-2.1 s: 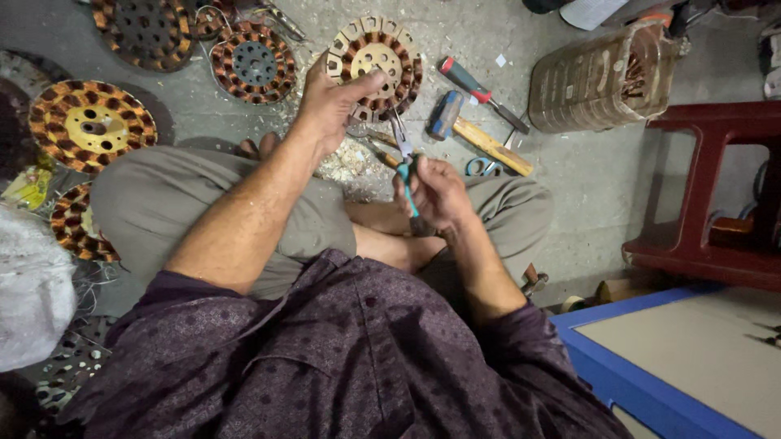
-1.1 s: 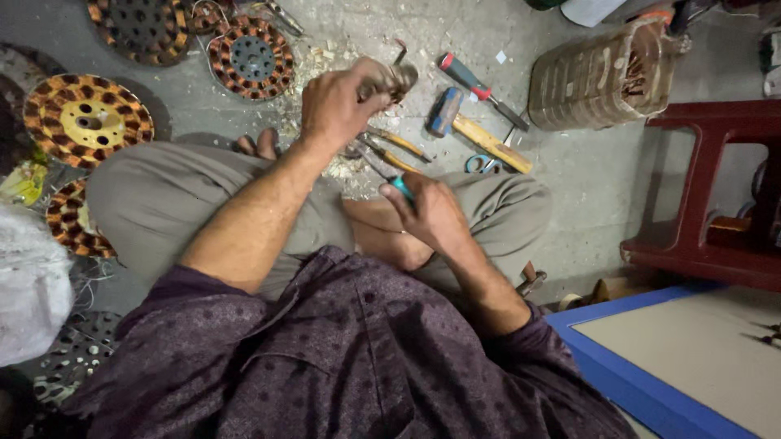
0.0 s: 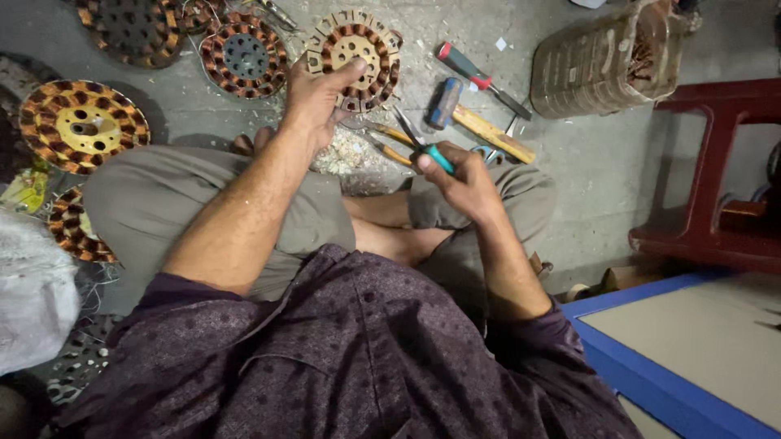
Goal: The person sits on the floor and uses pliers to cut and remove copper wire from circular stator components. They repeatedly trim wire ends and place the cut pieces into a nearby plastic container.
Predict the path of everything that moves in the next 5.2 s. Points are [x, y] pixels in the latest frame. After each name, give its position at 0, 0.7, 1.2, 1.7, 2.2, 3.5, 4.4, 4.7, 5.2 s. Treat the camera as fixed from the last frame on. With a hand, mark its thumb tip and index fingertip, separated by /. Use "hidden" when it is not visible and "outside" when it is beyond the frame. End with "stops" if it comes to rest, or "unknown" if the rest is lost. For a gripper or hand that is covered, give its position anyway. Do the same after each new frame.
circular stator with partly stripped copper coils: [354, 60] [366, 59] [378, 63] [379, 65] [372, 79] [371, 67] [368, 73] [352, 66] [353, 65]
teal-handled needle-nose pliers: [422, 146] [420, 141] [406, 150] [401, 154] [441, 150] [419, 144] [443, 151] [692, 114] [487, 140]
left hand: [361, 69]/[308, 58] [375, 70]/[362, 49] [382, 75]/[373, 54] [380, 73]/[374, 48] [382, 80]/[348, 49] [380, 76]/[342, 36] [378, 75]/[345, 44] [357, 68]/[329, 39] [359, 72]/[312, 40]
right hand: [422, 161]/[422, 165] [414, 151]/[422, 165] [419, 148]/[415, 178] [423, 153]/[404, 177] [436, 162]/[452, 162] [417, 158]/[420, 172] [435, 167]/[448, 162] [643, 119]/[665, 123] [484, 154]/[484, 159]

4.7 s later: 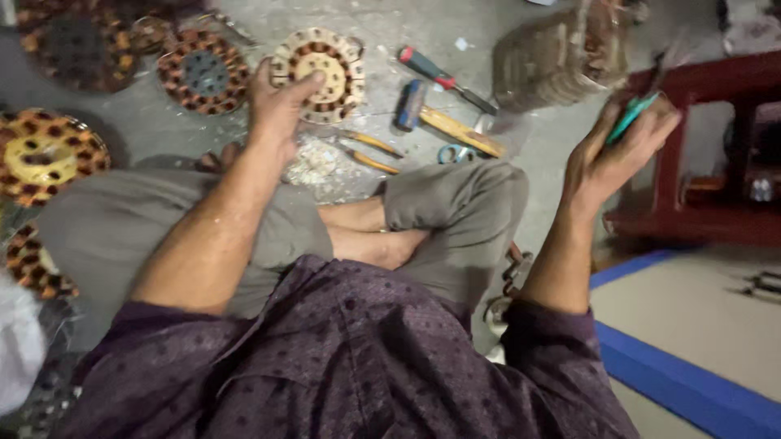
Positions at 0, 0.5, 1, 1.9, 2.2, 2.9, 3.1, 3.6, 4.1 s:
circular stator with partly stripped copper coils: [317, 76] [318, 75] [334, 74] [314, 83] [301, 79] stops
teal-handled needle-nose pliers: [644, 100] [456, 139] [386, 143] [587, 81] [606, 88] [423, 130] stops
yellow-handled cutting pliers: [362, 149] [362, 149] [362, 149] [362, 149] [362, 149] [351, 143] [346, 143] [344, 127] [346, 126]
left hand: [322, 77]/[292, 51] [324, 81]/[275, 53] [340, 79]/[302, 43] [318, 66]/[276, 45] [275, 48]/[273, 51] [307, 55]/[292, 45] [311, 85]/[296, 54] [302, 92]/[296, 60] [305, 91]/[300, 60]
right hand: [602, 108]/[621, 110] [456, 153]/[457, 157] [389, 156]/[387, 175] [559, 103]/[581, 93] [586, 102]/[600, 97] [370, 154]/[376, 147] [359, 159]/[368, 147] [342, 149]/[334, 136] [343, 148]/[335, 133]

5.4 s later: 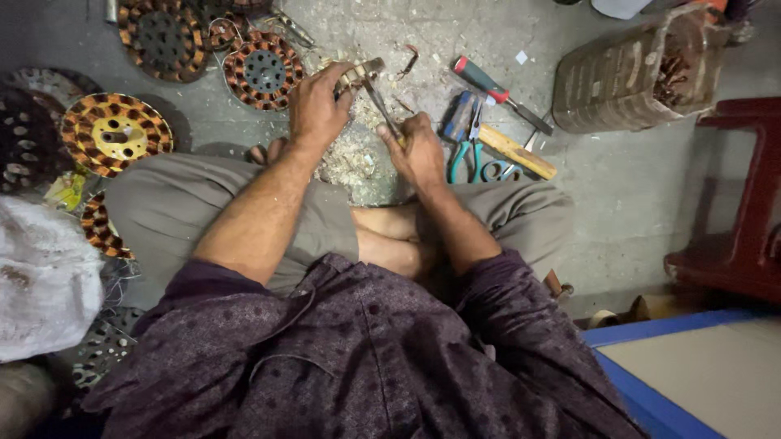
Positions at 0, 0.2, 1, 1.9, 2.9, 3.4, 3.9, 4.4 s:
circular stator with partly stripped copper coils: [359, 74] [360, 74] [368, 86] [366, 77] [363, 78] [366, 74] [374, 78] [363, 74]
left hand: [354, 93]/[352, 63] [356, 92]/[354, 62] [358, 101]/[363, 74] [360, 90]/[359, 59] [356, 98]/[359, 67] [358, 91]/[357, 63] [360, 97]/[363, 70] [358, 96]/[352, 63]
right hand: [376, 128]/[403, 130] [382, 133]/[394, 133] [383, 139]/[399, 125] [390, 137]/[394, 137] [371, 133]/[393, 134] [391, 138]/[395, 136] [390, 137]/[402, 128] [375, 123]/[398, 127]

